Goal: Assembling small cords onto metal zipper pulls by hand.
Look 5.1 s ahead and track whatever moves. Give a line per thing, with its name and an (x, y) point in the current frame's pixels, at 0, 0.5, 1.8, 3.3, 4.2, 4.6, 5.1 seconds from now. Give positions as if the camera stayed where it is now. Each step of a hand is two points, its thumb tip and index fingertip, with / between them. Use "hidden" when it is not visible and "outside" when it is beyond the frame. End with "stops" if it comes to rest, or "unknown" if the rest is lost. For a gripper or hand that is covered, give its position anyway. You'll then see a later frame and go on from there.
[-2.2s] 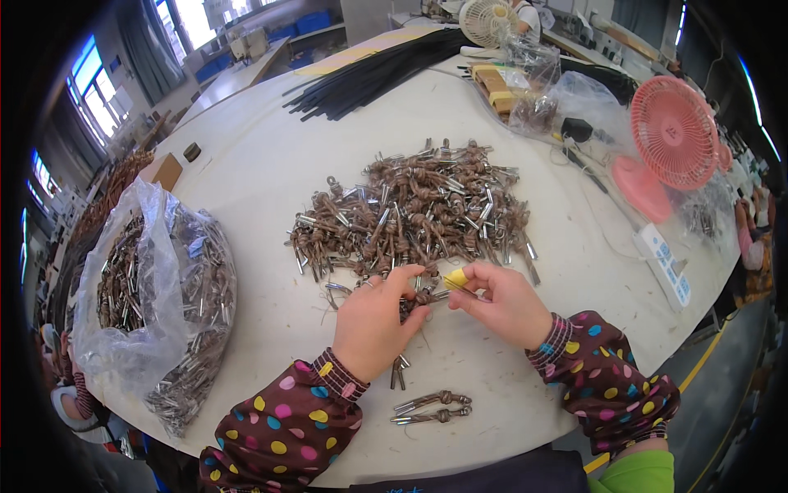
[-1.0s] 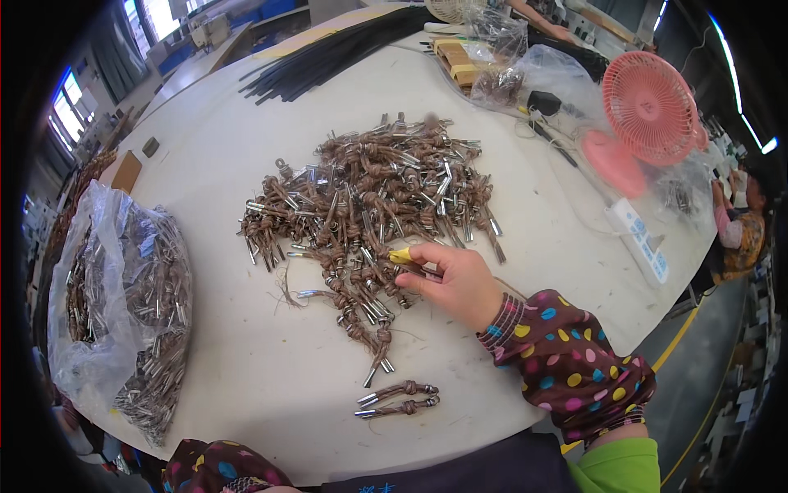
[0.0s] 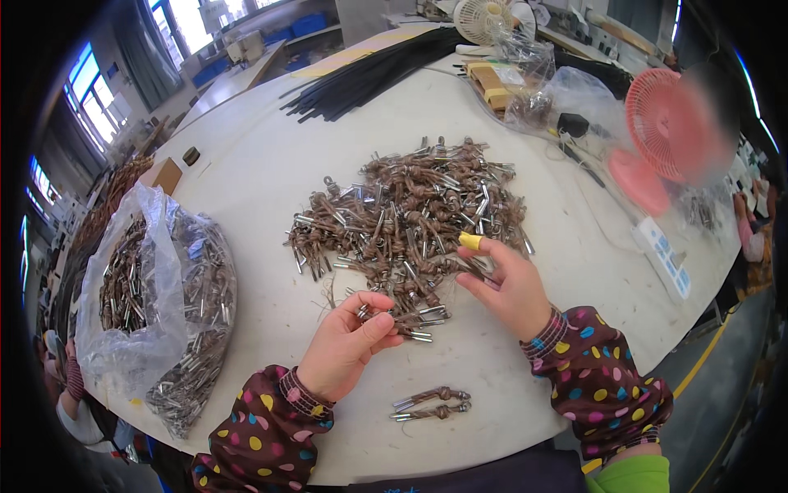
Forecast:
small metal thread snips: (478, 271) (446, 320) (452, 305) (462, 300) (451, 293) (453, 299) (462, 309)
brown knotted cord zipper pull: (379, 319) (406, 316) (418, 313) (421, 304) (414, 303) (414, 313) (416, 316)
left hand: (386, 316)/(389, 303) (401, 327)/(401, 305) (402, 335)/(401, 299) (359, 300)/(351, 291) (409, 313)/(394, 276) (401, 321)/(404, 308) (395, 325)/(396, 310)
right hand: (463, 278)/(469, 243) (422, 328)/(424, 305) (431, 318)/(429, 297) (438, 309)/(437, 297) (432, 305)/(425, 302) (431, 315)/(424, 309) (449, 321)/(443, 299)

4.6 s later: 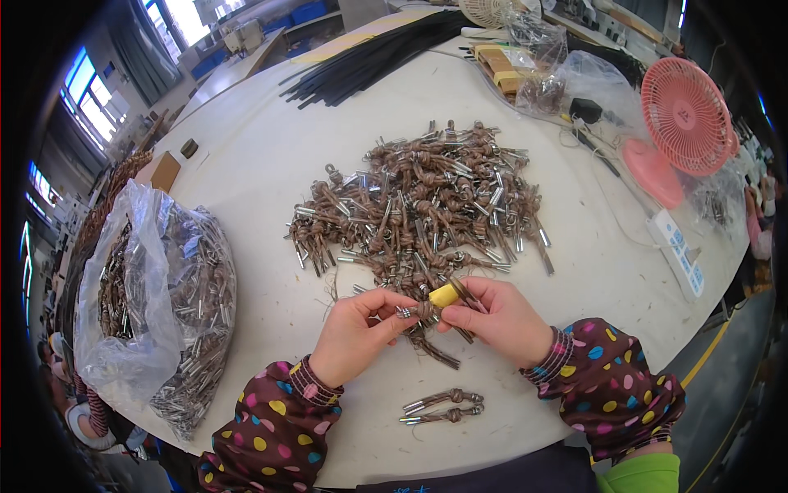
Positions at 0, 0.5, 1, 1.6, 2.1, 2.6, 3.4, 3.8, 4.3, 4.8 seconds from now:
small metal thread snips: (467, 296) (475, 306) (473, 309) (465, 292) (456, 301) (447, 308) (454, 287) (455, 284) (447, 292) (436, 302)
brown knotted cord zipper pull: (425, 311) (427, 315) (426, 314) (412, 314) (410, 313) (409, 312) (420, 295) (416, 293) (414, 303) (409, 313)
left hand: (411, 319)/(414, 304) (405, 324)/(406, 309) (404, 321)/(407, 308) (398, 310)/(396, 303) (408, 319)/(407, 310) (396, 298)/(391, 292) (413, 299)/(399, 270) (399, 296)/(392, 275) (386, 296)/(387, 287) (397, 307)/(401, 296)
right hand: (443, 314)/(435, 306) (461, 318)/(456, 296) (452, 322)/(450, 302) (450, 316)/(465, 278) (442, 314)/(445, 307) (439, 319)/(433, 284) (433, 301)/(425, 295) (431, 298)/(425, 297) (431, 308)/(425, 312) (431, 316)/(453, 295)

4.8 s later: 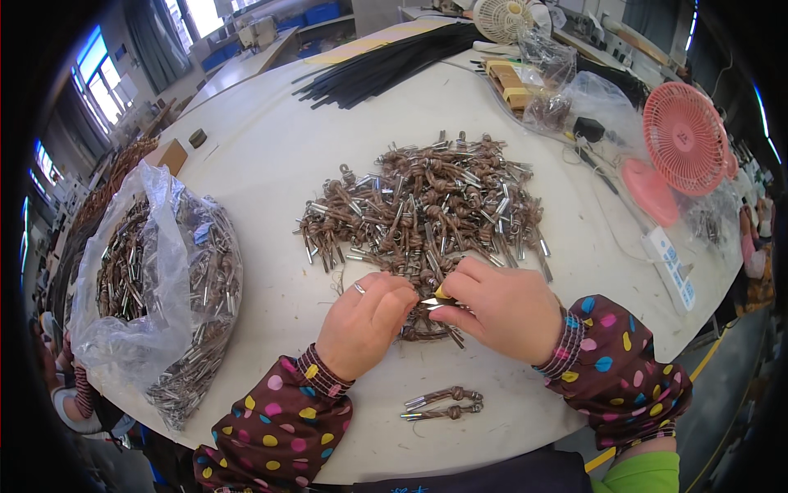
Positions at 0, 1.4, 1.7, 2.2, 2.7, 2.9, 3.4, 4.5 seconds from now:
small metal thread snips: (443, 302) (466, 297) (462, 301) (461, 306) (462, 299) (460, 303) (455, 306) (463, 312)
left hand: (405, 306)/(410, 294) (408, 296)/(426, 302) (414, 308)/(430, 321) (410, 314)/(416, 295) (409, 308)/(403, 301) (410, 310)/(403, 300) (411, 311)/(409, 302) (407, 328)/(411, 315)
right hand: (438, 315)/(460, 296) (451, 310)/(456, 264) (445, 313)/(442, 285) (443, 312)/(447, 289) (440, 308)/(441, 293) (439, 310)/(442, 295) (439, 326)/(444, 300) (450, 329)/(450, 304)

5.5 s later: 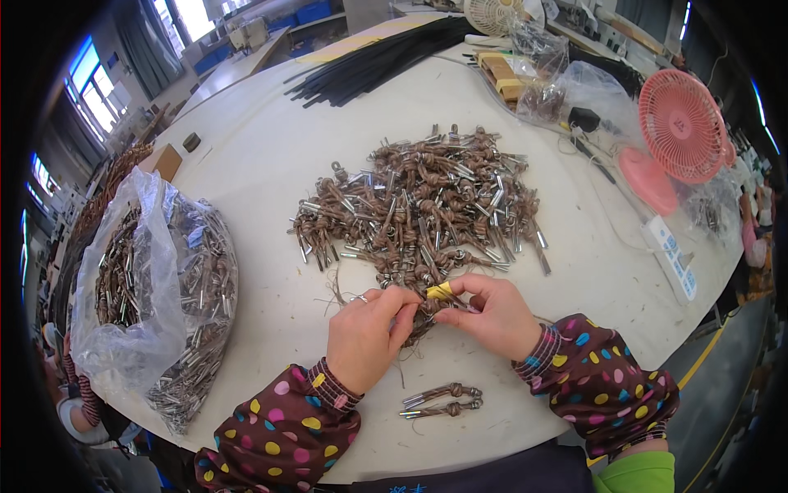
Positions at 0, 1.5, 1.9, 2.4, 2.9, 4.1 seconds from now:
small metal thread snips: (457, 302) (442, 306) (448, 294) (449, 297) (456, 286) (461, 298)
brown knotted cord zipper pull: (427, 307) (410, 301) (423, 300) (421, 302) (418, 296) (424, 296)
left hand: (409, 309)/(407, 304) (399, 295)/(397, 288) (403, 307)/(411, 291) (400, 312)/(406, 308) (396, 301)/(395, 278) (397, 317)/(384, 301)
right hand: (435, 321)/(439, 294) (428, 320)/(434, 288) (429, 303)/(437, 299) (428, 310)/(438, 294) (436, 299)/(435, 286) (444, 308)/(445, 277)

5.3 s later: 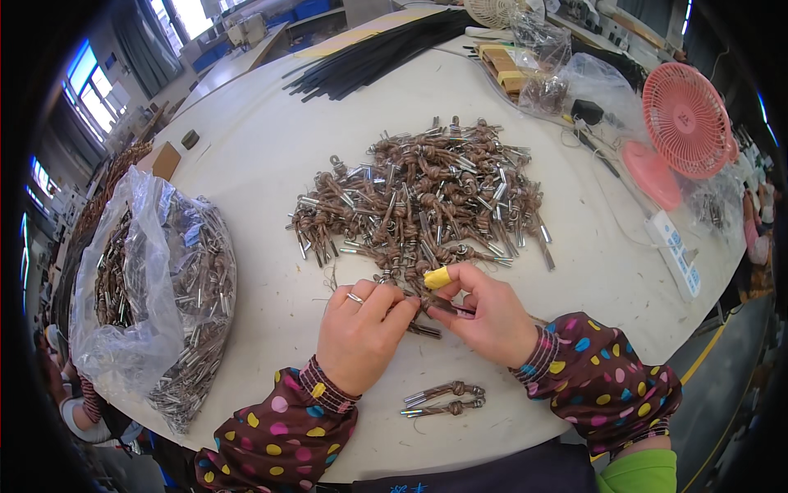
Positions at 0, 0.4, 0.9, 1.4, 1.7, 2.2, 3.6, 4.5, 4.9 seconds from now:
small metal thread snips: (452, 308) (456, 285) (457, 301) (458, 299) (447, 299) hidden (450, 295) (444, 319) (441, 329)
brown knotted cord zipper pull: (424, 301) (426, 300) (424, 295) (420, 301) (412, 305) (420, 308) (404, 307) (436, 403) (436, 403)
left hand: (404, 313)/(409, 305) (388, 306)/(393, 296) (400, 313)/(409, 294) (394, 305)/(396, 299) (392, 311)/(400, 296) (397, 318)/(408, 303) (391, 289)/(387, 282) (391, 317)/(399, 302) (403, 336)/(404, 303)
right hand: (430, 315)/(437, 279) (436, 303)/(434, 286) (435, 308)/(436, 273) (433, 304)/(438, 274) (437, 315)/(450, 289) (439, 314)/(452, 301) (427, 316)/(441, 282) (424, 337)/(429, 301) (435, 335)/(424, 302)

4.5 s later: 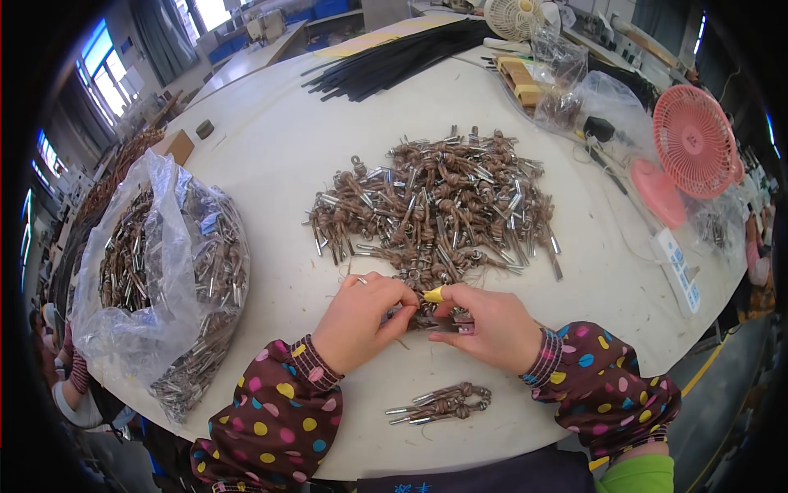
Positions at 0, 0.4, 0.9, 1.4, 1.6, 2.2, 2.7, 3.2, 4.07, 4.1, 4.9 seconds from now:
small metal thread snips: (456, 322) (451, 331) (492, 309) (472, 309) (476, 304) (476, 302) (482, 288) (484, 290) (473, 292) (473, 292) (480, 288)
brown knotted cord zipper pull: (422, 318) (418, 316) (440, 302) (436, 304) (430, 303) (440, 299) (442, 284) (449, 285) (445, 284) stops
left hand: (403, 318)/(412, 303) (414, 336)/(417, 304) (443, 351)/(442, 273) (420, 301)/(420, 296) (408, 291)/(406, 287) (419, 313)/(426, 291) (427, 301)/(421, 268) (433, 292)/(440, 276) (438, 300)/(434, 270) (437, 298)/(433, 271) (422, 290)/(425, 279)
right hand: (434, 339)/(442, 303) (444, 337)/(436, 305) (466, 320)/(470, 267) (454, 321)/(456, 278) (459, 313)/(462, 273) (458, 308)/(459, 278) (463, 294)/(468, 290) (459, 287)/(463, 298) (456, 300)/(463, 293) (456, 301)/(463, 293) (459, 293)/(459, 296)

